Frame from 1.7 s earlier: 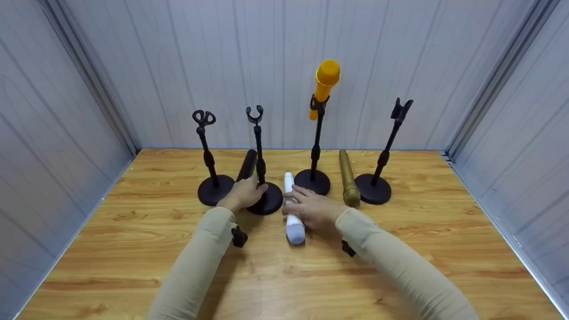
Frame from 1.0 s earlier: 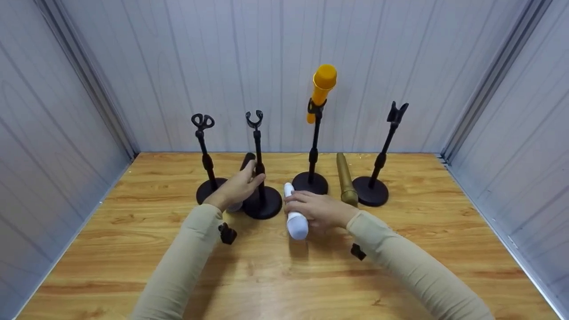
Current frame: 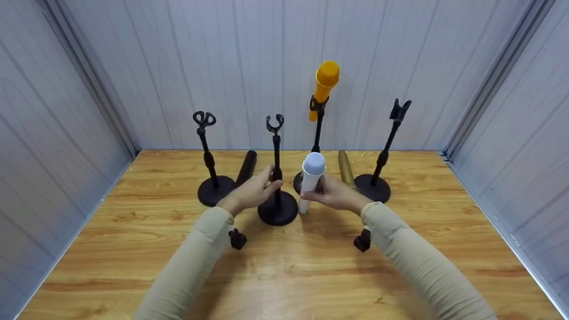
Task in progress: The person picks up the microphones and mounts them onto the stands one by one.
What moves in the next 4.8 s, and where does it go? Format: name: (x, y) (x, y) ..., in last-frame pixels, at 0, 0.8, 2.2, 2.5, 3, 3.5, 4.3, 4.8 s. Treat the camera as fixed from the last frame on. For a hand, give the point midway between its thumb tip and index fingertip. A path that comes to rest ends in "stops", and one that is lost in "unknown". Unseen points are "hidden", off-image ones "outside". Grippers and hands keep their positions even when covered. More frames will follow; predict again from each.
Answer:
white microphone: (310, 180) (333, 138) (325, 120) (326, 115) (326, 116) (328, 119) (326, 131) (324, 124)
black microphone stand with U-shaped clip: (277, 173) (303, 179) (315, 184) stops
left hand: (279, 174) (304, 182) (316, 188) stops
right hand: (299, 184) (320, 137) (305, 126) (305, 126) (305, 126) (305, 128) (300, 124) (302, 131)

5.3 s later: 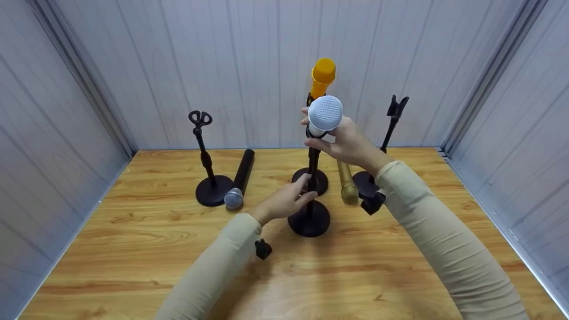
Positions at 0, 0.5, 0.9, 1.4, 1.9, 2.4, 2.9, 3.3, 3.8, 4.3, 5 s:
right hand: (300, 130) (319, 128) (328, 148) (312, 203) (309, 221) stops

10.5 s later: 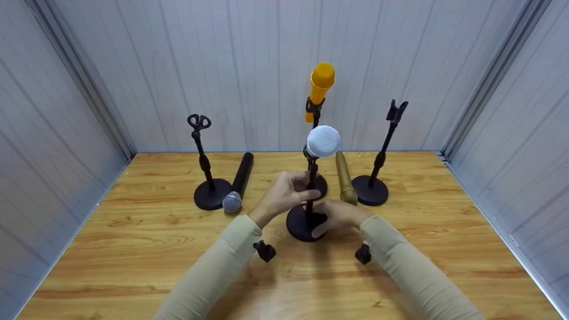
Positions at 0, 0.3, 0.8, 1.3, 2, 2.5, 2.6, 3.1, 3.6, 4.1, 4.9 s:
white microphone: (320, 144) (320, 144) (320, 144) (320, 144) (320, 144) (320, 144) (320, 144) (321, 144) (321, 144) (288, 136) (259, 116)
black microphone stand with U-shaped clip: (310, 193) (310, 193) (311, 193) (311, 193) (310, 193) (310, 193) (310, 193) (310, 193) (310, 193) (288, 186) (266, 167)
left hand: (318, 187) (318, 187) (317, 183) (317, 187) (318, 184) (301, 199) (300, 207) (301, 222) (301, 222) (281, 214) (263, 195)
right hand: (307, 223) (308, 225) (306, 223) (307, 223) (307, 224) (306, 225) (306, 224) (308, 226) (311, 225) (290, 213) (272, 195)

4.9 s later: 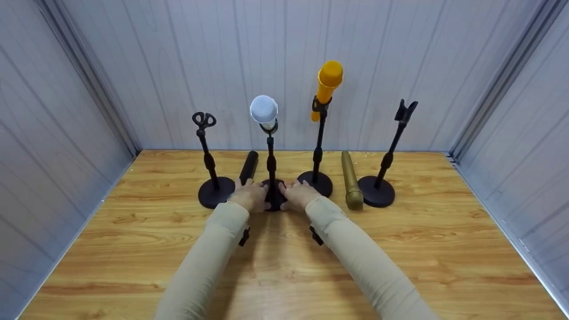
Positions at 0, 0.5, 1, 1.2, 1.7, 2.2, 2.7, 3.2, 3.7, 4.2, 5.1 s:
gold microphone: (351, 180) (351, 180) (351, 180) (351, 180) (351, 180) (351, 180) (351, 180) (349, 180) (348, 181) (352, 185) (410, 168)
left hand: (267, 194) (266, 188) (264, 188) (265, 190) (276, 197) (307, 200) (322, 205) (320, 207) (319, 210) (320, 205) (360, 189)

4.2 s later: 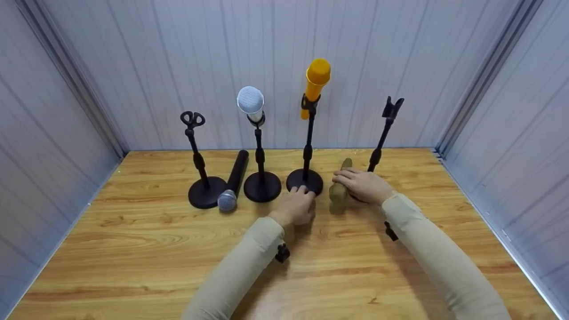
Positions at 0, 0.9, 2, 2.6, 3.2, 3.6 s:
gold microphone: (341, 181) (397, 163) (410, 179) (414, 165) (392, 140) (377, 121)
black microphone stand with spring clamp: (375, 156) (375, 156) (376, 158) (370, 172) (346, 189) (330, 195)
left hand: (311, 203) (350, 185) (370, 172) (366, 181) (344, 201) (329, 206)
right hand: (335, 181) (388, 157) (398, 176) (401, 161) (376, 140) (357, 122)

